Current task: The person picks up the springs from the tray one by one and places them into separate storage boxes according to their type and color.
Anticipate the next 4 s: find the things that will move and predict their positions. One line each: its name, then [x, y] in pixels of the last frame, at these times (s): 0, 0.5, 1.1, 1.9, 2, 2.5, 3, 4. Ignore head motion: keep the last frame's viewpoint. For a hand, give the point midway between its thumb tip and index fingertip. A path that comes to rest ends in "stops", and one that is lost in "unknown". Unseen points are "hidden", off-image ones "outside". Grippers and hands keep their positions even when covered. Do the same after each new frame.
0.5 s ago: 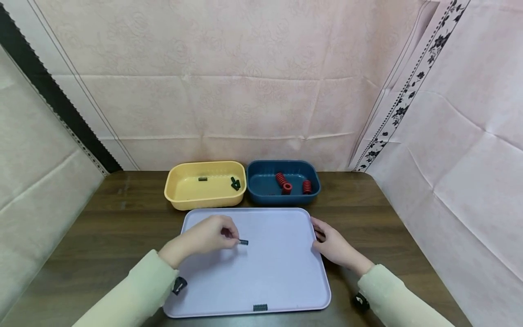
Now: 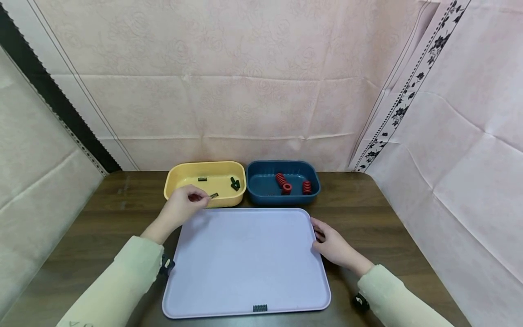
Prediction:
small dark green spring: [214, 195] [206, 189] [205, 190] [199, 181] stops
dark green spring: [260, 308] [260, 308] [260, 308] [260, 308] [260, 308] [260, 308] [260, 308] [260, 294]
left hand: [207, 200] [200, 194] [208, 194] [262, 280] [262, 287] [260, 307] [258, 304] [252, 294]

